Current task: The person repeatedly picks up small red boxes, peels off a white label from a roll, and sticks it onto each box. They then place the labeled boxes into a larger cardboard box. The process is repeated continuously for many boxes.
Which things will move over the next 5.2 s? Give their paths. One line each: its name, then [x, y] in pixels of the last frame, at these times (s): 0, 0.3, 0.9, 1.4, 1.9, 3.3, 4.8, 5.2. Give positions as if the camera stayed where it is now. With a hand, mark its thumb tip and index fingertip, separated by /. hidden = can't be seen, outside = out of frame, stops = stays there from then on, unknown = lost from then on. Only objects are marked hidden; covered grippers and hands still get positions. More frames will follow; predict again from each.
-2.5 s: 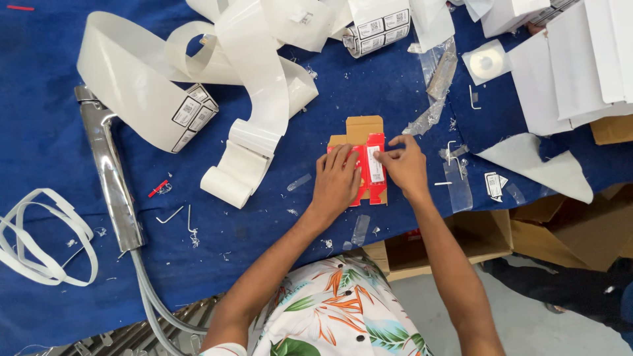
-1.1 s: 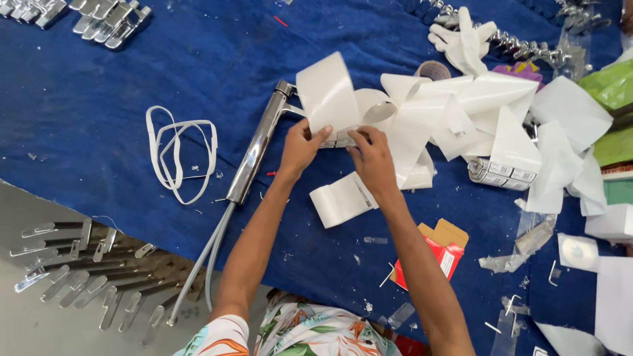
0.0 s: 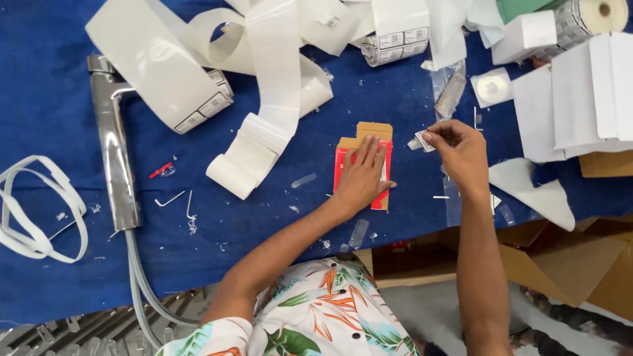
flat red box: [364, 168] [360, 166] [360, 168] [429, 223] [434, 246] hidden hidden hidden
open cardboard box: [420, 259] [420, 259] [420, 259] [420, 259] [420, 259] [479, 256] [423, 239] [435, 223]
long white label: [383, 170] [383, 170] [383, 170] [445, 239] hidden hidden hidden hidden
small QR code label: [425, 140] [400, 128] [377, 144] [493, 215] hidden hidden hidden hidden
left hand: [395, 179]/[384, 140] [390, 175]/[388, 152] [379, 167]/[382, 156] [457, 218]/[465, 209] [400, 211]/[399, 199] [335, 202]/[334, 199] [417, 285]/[405, 277] [475, 233]/[468, 228]
right hand: [422, 132]/[426, 129] [394, 125]/[395, 120] [395, 156]/[404, 117] [452, 247]/[454, 239] [421, 292]/[415, 292] [440, 259]/[440, 258] outside [518, 314]/[514, 314]

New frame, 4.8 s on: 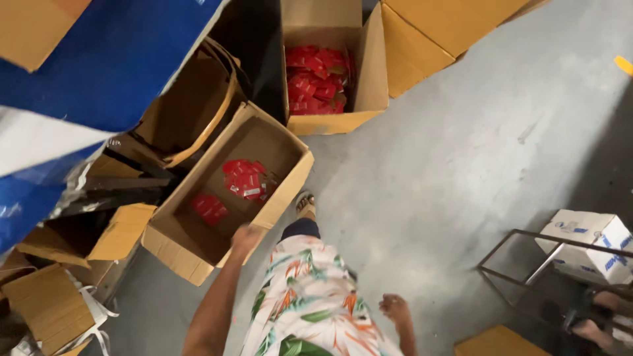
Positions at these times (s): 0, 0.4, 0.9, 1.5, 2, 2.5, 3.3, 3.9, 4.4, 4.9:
stack of flat red boxes: [316, 84] [316, 84] [316, 84] [279, 34] [236, 26] [245, 19] [312, 41] [368, 45] [382, 43] [367, 13]
open cardboard box: [228, 193] [217, 171] [209, 112] stops
left hand: [265, 236]/[257, 236] [288, 128]/[285, 129] [286, 67]/[272, 65] [275, 5]/[247, 6] outside outside/[195, 1] [306, 16]/[298, 20] [359, 16]/[346, 21] [389, 17]/[365, 18] outside
right hand: [375, 284]/[378, 282] [396, 160]/[396, 162] [333, 73]/[330, 78] [309, 28]/[305, 29] [275, 16]/[271, 13] outside [322, 24]/[310, 29] [374, 14]/[365, 14] [394, 13]/[377, 15] outside/[364, 3]

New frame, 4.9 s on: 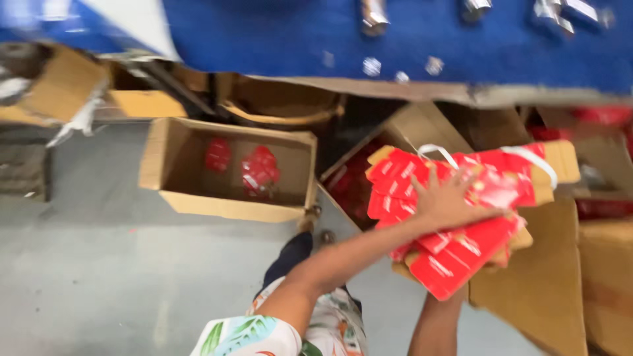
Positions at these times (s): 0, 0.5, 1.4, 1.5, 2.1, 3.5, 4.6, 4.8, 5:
flat red box: hidden hidden hidden hidden hidden [73, 7] outside outside [128, 20]
stack of flat red boxes: [460, 208] [392, 126] outside outside outside outside outside stops
left hand: [503, 220]/[478, 166] [423, 122]/[378, 82] outside outside outside outside outside outside outside
right hand: [493, 231]/[473, 200] [426, 154]/[401, 129] [107, 9]/[109, 4] outside outside outside outside outside outside

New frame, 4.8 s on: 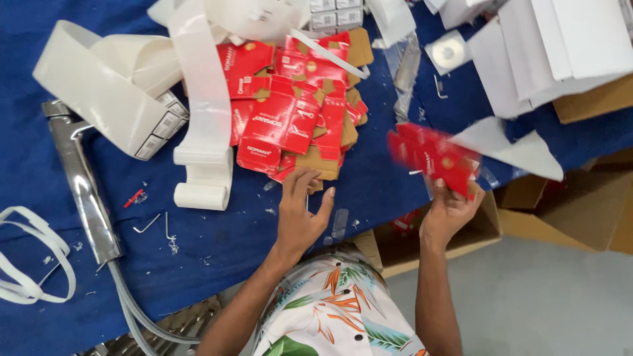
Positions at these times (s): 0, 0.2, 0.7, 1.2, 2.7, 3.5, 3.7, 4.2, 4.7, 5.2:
flat red box: [435, 158] [405, 171] [385, 173] [358, 178] [358, 178] [350, 191] [350, 186] [346, 185] [342, 178] [343, 194]
roll of QR code labels: [158, 126] [158, 126] [158, 126] [158, 126] [158, 126] [158, 126] [158, 126] [158, 126] [158, 126] [114, 125]
small white label roll: [203, 188] [203, 188] [203, 188] [173, 177] [156, 181] [147, 192] stops
long white label: hidden hidden hidden hidden hidden [366, 195] [364, 192] [361, 189] [351, 179] [354, 198]
left hand: [330, 191]/[317, 172] [349, 190]/[339, 171] [374, 201]/[361, 180] [162, 168]/[135, 164] [99, 147]/[111, 153] [340, 219]/[343, 199] [340, 222]/[344, 201] [339, 218]/[341, 196] [227, 212]/[223, 202] [29, 157]/[31, 158]
right hand: [442, 176]/[469, 175] [432, 192]/[434, 188] [417, 186]/[413, 168] [318, 168]/[319, 151] [93, 180]/[80, 177] [364, 187]/[376, 181] [361, 184]/[378, 188] [362, 203]/[379, 185] [345, 200]/[367, 177] [342, 198]/[367, 179]

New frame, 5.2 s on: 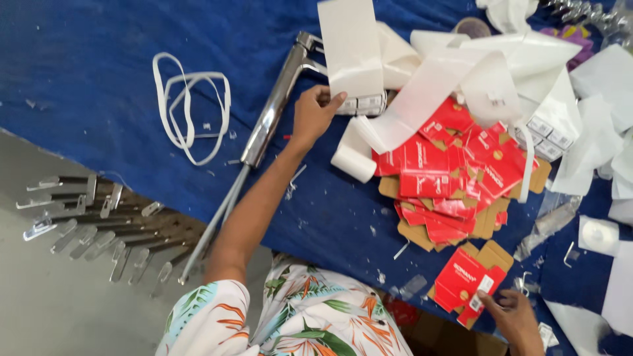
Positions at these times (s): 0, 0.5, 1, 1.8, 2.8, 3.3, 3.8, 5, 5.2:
flat red box: [471, 282] [473, 282] [473, 282] [473, 282] [484, 278] outside hidden hidden hidden
roll of QR code labels: [358, 99] [340, 106] [345, 109] [357, 101] stops
long white label: [481, 293] [480, 293] [480, 293] [480, 293] [480, 293] outside hidden hidden hidden
small QR code label: hidden hidden hidden [546, 258] [502, 260] outside hidden hidden hidden
left hand: [341, 91]/[333, 89] [335, 87]/[337, 98] [336, 91]/[335, 103] [486, 246]/[489, 232] [519, 287]/[530, 285] outside [406, 180]/[411, 154] [377, 134]/[377, 109] [348, 84]/[321, 61]
right hand: [480, 287]/[507, 289] [337, 113]/[337, 93] [337, 110]/[338, 104] [546, 263]/[554, 261] [513, 267]/[532, 246] outside [562, 346]/[571, 352] [535, 282]/[560, 286] [531, 255]/[548, 252]

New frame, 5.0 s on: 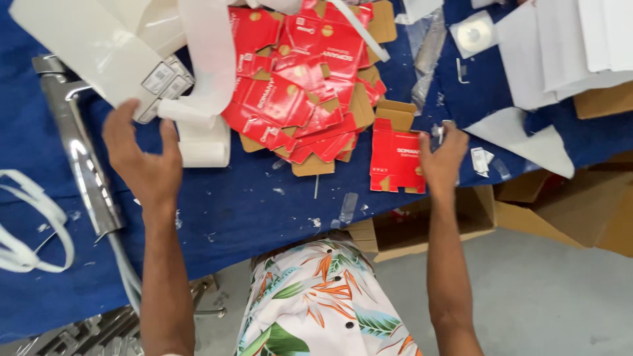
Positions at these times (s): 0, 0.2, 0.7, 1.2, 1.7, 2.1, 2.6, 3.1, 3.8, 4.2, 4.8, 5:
flat red box: [398, 153] [390, 160] [390, 160] [390, 160] [390, 160] [375, 158] [379, 152] [376, 144] [334, 176] stops
roll of QR code labels: [161, 87] [161, 87] [135, 89] [136, 98] [112, 82] stops
small white label roll: [203, 145] [203, 145] [203, 145] [203, 145] [203, 145] [203, 145] [203, 145] [203, 145] [203, 145] [159, 134] stops
small QR code label: hidden hidden hidden hidden [165, 123] [417, 140] [359, 113] [367, 112] stops
left hand: [167, 127]/[135, 108] [93, 100]/[41, 97] [70, 97]/[74, 80] [61, 90]/[81, 81] [77, 82]/[33, 83] [376, 148]/[372, 118] [369, 149]/[370, 133] [364, 147]/[365, 130] [146, 135]/[98, 123] [110, 90]/[114, 103] [84, 71]/[100, 79] [88, 70]/[103, 79]
right hand: [422, 135]/[442, 124] [388, 126]/[399, 114] [111, 117]/[81, 101] [93, 112]/[82, 104] [183, 139]/[176, 134] [415, 134]/[425, 120] [361, 111]/[366, 89] [388, 110]/[381, 79] [237, 187]/[238, 167] [144, 124]/[138, 103] [111, 131]/[94, 118] [113, 126]/[97, 117]

